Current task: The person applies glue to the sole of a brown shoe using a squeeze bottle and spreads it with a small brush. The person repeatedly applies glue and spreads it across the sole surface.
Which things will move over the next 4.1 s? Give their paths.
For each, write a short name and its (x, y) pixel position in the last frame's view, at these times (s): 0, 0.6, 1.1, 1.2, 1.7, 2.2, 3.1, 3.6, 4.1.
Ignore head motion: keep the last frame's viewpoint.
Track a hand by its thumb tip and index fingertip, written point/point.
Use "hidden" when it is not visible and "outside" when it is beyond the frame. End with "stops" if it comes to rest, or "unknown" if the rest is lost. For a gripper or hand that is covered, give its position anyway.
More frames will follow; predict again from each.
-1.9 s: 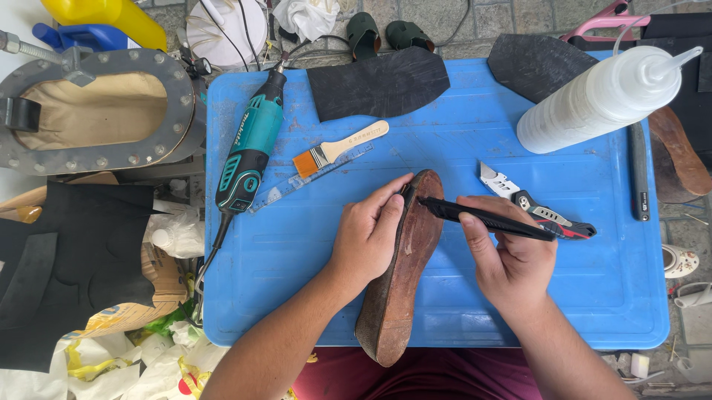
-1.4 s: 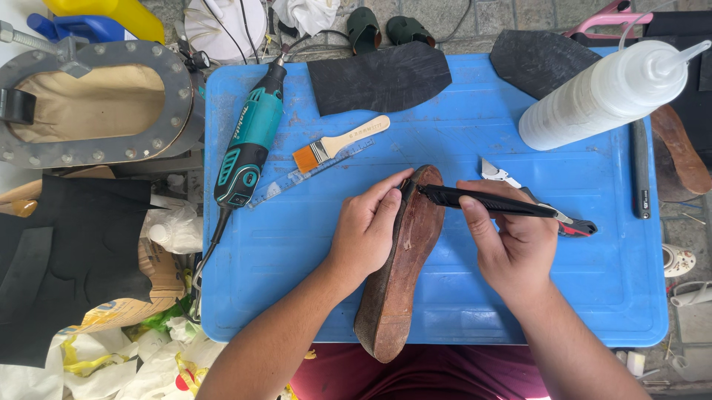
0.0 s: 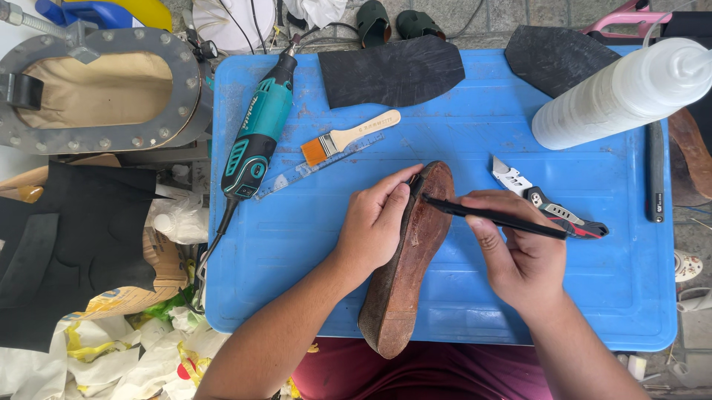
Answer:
small black brush: (493, 217) (491, 225) (481, 246) (481, 251) (481, 226) (468, 245) (452, 280) (480, 260) (481, 261)
left hand: (407, 185)/(421, 168) (408, 184)/(421, 167) (406, 181)/(419, 166) (405, 180)/(419, 166) (400, 180)/(421, 166) (395, 179)/(415, 164) stops
right hand: (472, 221)/(472, 204) (466, 229)/(468, 214) (457, 248)/(458, 234) (461, 254)/(459, 240) (460, 231)/(460, 213) (447, 245)/(449, 230) (432, 270)/(433, 254) (447, 253)/(448, 240) (457, 259)/(457, 245)

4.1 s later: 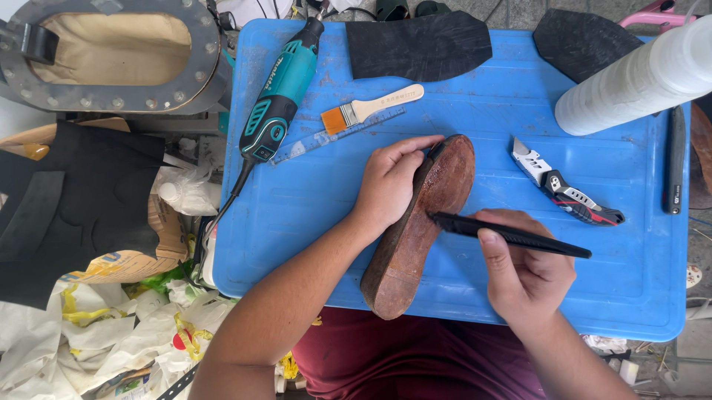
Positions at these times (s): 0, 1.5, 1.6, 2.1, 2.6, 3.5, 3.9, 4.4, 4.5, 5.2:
brown-soled shoe: (421, 226) (419, 224) (419, 224) (419, 224) (420, 227) (417, 222) (413, 213) (407, 184) (407, 181) (413, 191)
small black brush: (508, 236) (474, 253) (463, 278) (476, 251) (470, 267) (485, 272) (640, 195) (577, 157) (574, 144) (561, 208)
white squeeze bottle of glue: (639, 81) (639, 81) (639, 81) (639, 81) (639, 81) (639, 81) (639, 81) (639, 81) (639, 81) (548, 162)
left hand: (419, 153)/(441, 140) (417, 149)/(439, 137) (417, 149)/(439, 137) (418, 151)/(440, 138) (419, 155)/(442, 142) (412, 152)/(431, 140) (434, 285)/(356, 204) (386, 236)/(328, 171) (388, 237)/(335, 174) (408, 241)/(367, 196)
right hand: (483, 233)/(484, 220) (449, 253)/(455, 238) (444, 266)/(449, 251) (460, 239)/(461, 224) (452, 258)/(453, 240) (476, 269)/(476, 251) (655, 192)/(648, 187) (696, 123)/(592, 87) (688, 117)/(569, 82) (524, 192)/(537, 160)

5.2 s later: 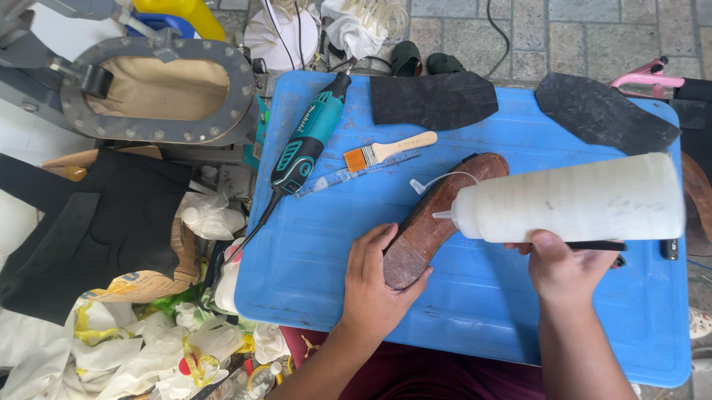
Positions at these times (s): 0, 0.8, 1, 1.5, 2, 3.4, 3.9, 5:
brown-soled shoe: (435, 221) (439, 217) (439, 217) (439, 217) (436, 218) (442, 214) (445, 215) (448, 213)
small black brush: (578, 244) (574, 249) (574, 248) (572, 249) (566, 255) (581, 239) (607, 204) (477, 257)
white squeeze bottle of glue: (565, 201) (557, 204) (558, 203) (559, 206) (550, 211) (605, 180) (661, 146) (631, 149)
right hand: (543, 228)/(554, 199) (525, 226)/(546, 205) (526, 225)/(544, 205) (526, 223)/(553, 199) (519, 231)/(543, 205) (658, 185)/(600, 167) (700, 169)/(576, 154) (457, 248)/(468, 232)

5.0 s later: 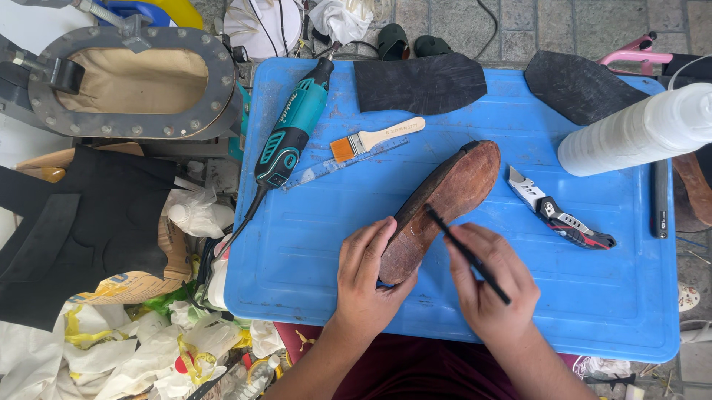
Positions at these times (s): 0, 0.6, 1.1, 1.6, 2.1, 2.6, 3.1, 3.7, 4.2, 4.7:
small black brush: (467, 253) (476, 254) (461, 267) (472, 250) (466, 266) (491, 237) (464, 256) (470, 255) (485, 250) (483, 233)
right hand: (447, 245)/(457, 229) (455, 243)/(463, 229) (444, 262)/(450, 244) (454, 246)/(455, 234) (450, 259)/(450, 246) (470, 240)/(468, 231) (444, 252)/(446, 241) (455, 255)/(448, 243) (469, 248)/(460, 236) (468, 231)/(459, 221)

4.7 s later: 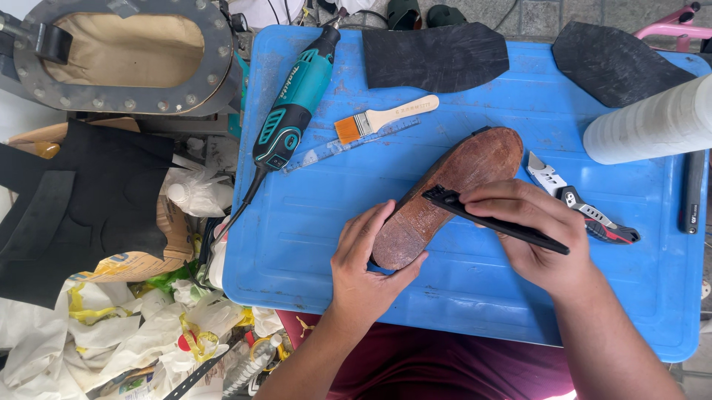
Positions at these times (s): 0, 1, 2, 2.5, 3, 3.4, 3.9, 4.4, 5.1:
brown-soled shoe: (444, 196) (439, 192) (445, 189) (442, 190) (447, 196) (438, 209) (459, 209) (475, 195) (470, 192)
small black brush: (496, 222) (465, 235) (484, 188) (508, 166) (614, 192) (638, 228) (643, 163) (617, 164) (580, 175)
white squeeze bottle of glue: (652, 124) (652, 124) (652, 124) (652, 124) (652, 124) (652, 124) (697, 107) (591, 114) (561, 125)
left hand: (425, 254)/(392, 202) (416, 248)/(379, 193) (418, 247)/(384, 192) (418, 247)/(383, 192) (409, 245)/(378, 190) (375, 214)/(389, 159) (411, 214)/(419, 151) (424, 210)/(418, 145) (424, 208)/(419, 138)
right hand: (479, 219)/(470, 209) (457, 242)/(446, 220) (476, 190)/(474, 189) (490, 166)/(490, 173) (624, 187)/(635, 172) outside/(669, 168) outside/(659, 90) (556, 154)/(573, 114) (519, 164)/(534, 132)

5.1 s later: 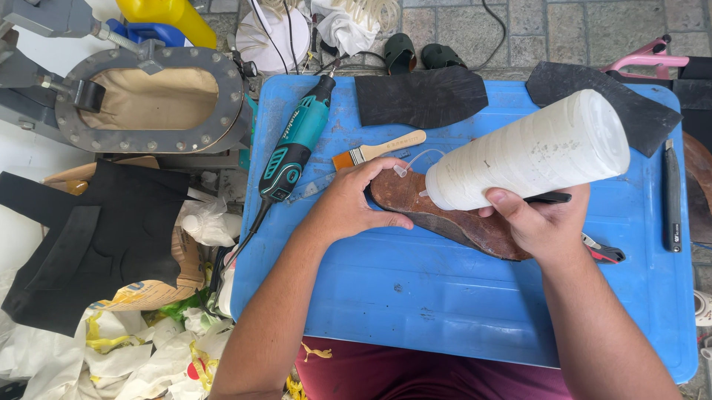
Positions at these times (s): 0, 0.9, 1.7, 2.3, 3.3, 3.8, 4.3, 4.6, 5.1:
brown-soled shoe: (454, 216) (453, 218) (457, 221) (456, 217) (449, 216) (436, 213) stops
small black brush: (546, 198) (546, 200) (560, 207) (608, 207) (534, 194) (460, 186) (448, 206) (451, 192) (450, 207)
white squeeze bottle of glue: (527, 153) (525, 156) (539, 165) (640, 140) (622, 151) stops
right hand: (492, 189)/(503, 160) (490, 191)/(500, 164) (504, 199)/(512, 175) (689, 147)/(630, 131) (600, 179)/(531, 184) (445, 196)/(452, 188) (433, 215)/(444, 207) (435, 199)/(442, 193) (435, 216)/(442, 210)

